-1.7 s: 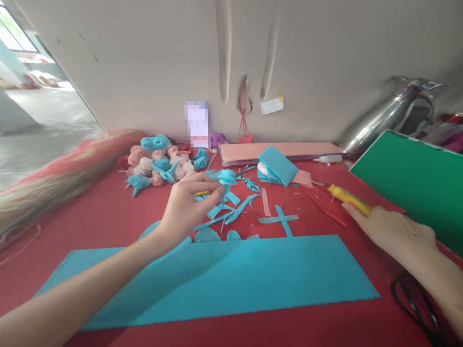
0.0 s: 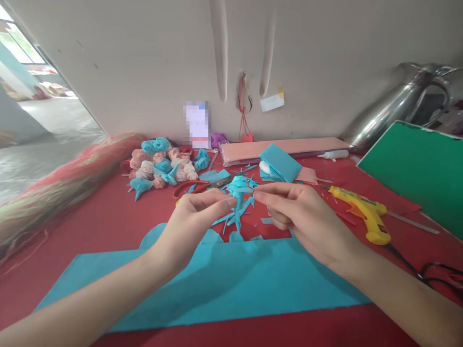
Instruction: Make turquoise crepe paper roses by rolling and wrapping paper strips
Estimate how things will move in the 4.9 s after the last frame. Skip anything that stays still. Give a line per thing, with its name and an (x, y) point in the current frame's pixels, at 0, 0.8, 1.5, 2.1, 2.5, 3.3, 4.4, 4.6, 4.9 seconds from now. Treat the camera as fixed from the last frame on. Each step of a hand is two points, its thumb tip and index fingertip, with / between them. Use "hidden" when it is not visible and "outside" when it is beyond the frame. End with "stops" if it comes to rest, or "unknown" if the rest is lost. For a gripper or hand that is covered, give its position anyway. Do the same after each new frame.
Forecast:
turquoise crepe paper rose: (239, 190) (235, 188) (234, 187) (236, 187) (236, 188) (245, 202) (247, 207) stops
left hand: (236, 198)/(231, 219) (233, 195)/(225, 219) (231, 193)/(227, 216) (231, 195)/(225, 221) (233, 195)/(225, 221) (241, 213)/(238, 242) (244, 218)/(243, 248) (243, 216)/(243, 246) (245, 223)/(247, 249)
right hand: (253, 192)/(251, 200) (279, 166)/(303, 186) (315, 143)/(310, 146) (301, 162)/(310, 164) (306, 175)/(300, 177) (255, 220)/(256, 220) (243, 229)/(249, 221) (241, 229)/(246, 219) (242, 232)/(245, 218)

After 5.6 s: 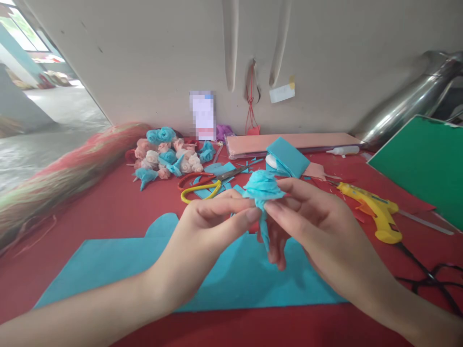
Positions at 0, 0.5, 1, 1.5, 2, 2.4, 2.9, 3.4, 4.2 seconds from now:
turquoise crepe paper rose: (263, 194) (258, 187) (259, 183) (246, 188) (242, 183) (246, 188) (247, 193) (244, 186) (247, 194)
left hand: (263, 208)/(259, 237) (257, 202)/(249, 236) (254, 197)/(256, 233) (255, 200)/(257, 239) (252, 190)/(248, 231) (254, 200)/(254, 230) (255, 206)/(255, 229) (262, 198)/(241, 238) (259, 211)/(255, 223)
right hand: (255, 208)/(261, 208) (281, 183)/(272, 197) (257, 208)/(248, 224) (250, 219)/(247, 233) (274, 198)/(265, 203) (258, 216)/(253, 219) (264, 214)/(267, 230) (300, 187)/(312, 218) (290, 176)/(290, 196)

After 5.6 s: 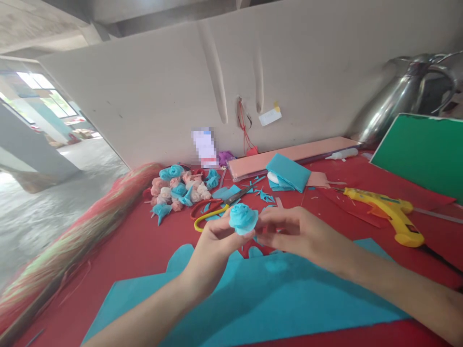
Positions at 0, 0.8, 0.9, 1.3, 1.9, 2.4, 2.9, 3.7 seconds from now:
turquoise crepe paper rose: (244, 221) (246, 217) (247, 217) (250, 221) (252, 240) (250, 232) (253, 239) (251, 231)
left hand: (257, 229)/(258, 237) (259, 238)/(258, 242) (260, 237)/(257, 237) (261, 238)/(260, 241) (270, 254)/(262, 250) (266, 251)/(263, 238) (273, 253)/(268, 241) (268, 250)/(265, 233)
right hand: (254, 237)/(249, 240) (258, 234)/(261, 252) (261, 235)/(262, 251) (265, 237)/(258, 248) (276, 245)/(273, 253) (274, 243)/(273, 248) (282, 243)/(277, 254) (276, 238)/(273, 249)

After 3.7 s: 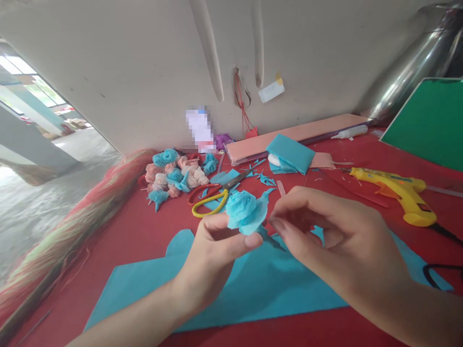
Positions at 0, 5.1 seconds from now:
left hand: (267, 235)/(265, 216) (221, 268)/(240, 266)

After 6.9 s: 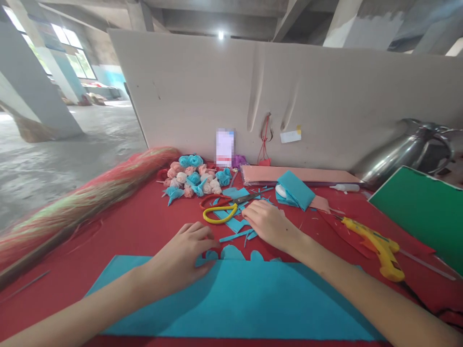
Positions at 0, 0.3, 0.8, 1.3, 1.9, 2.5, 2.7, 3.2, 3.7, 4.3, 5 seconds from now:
small turquoise paper petal: (211, 255) (211, 255) (214, 254) (267, 229) (271, 232) (275, 247) (275, 248) (275, 248) (275, 247) (282, 249) (279, 253)
left hand: (213, 257)/(222, 252) (211, 262)/(219, 260) (213, 243)/(216, 253) (264, 223)/(270, 224) (267, 233)/(279, 222) (268, 243)/(282, 235) (273, 245)/(279, 235) (270, 245)/(275, 231) (274, 241)/(282, 242) (267, 222)/(273, 222) (279, 252)/(285, 257)
right hand: (241, 226)/(238, 216) (266, 249)/(258, 255) (280, 279)/(265, 286) (294, 249)/(278, 243) (298, 243)/(281, 233) (292, 253)/(278, 252) (287, 250)/(281, 254) (288, 250)/(283, 257) (285, 250)/(276, 256) (289, 254)/(292, 262) (285, 255)/(287, 265)

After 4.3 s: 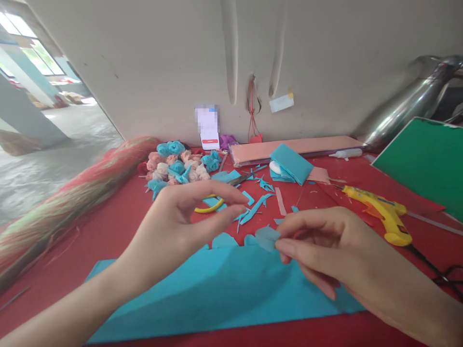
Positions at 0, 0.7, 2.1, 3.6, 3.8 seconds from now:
small turquoise paper petal: (268, 238) (264, 244) (269, 240) (275, 247) (275, 246)
left hand: (243, 210)/(250, 210) (261, 246)/(266, 253) (264, 243)/(264, 248) (273, 249)/(271, 256) (272, 244)/(270, 254)
right hand: (274, 246)/(278, 257) (268, 249)/(271, 261) (274, 249)/(266, 250) (286, 252)/(276, 264) (287, 250)/(275, 258)

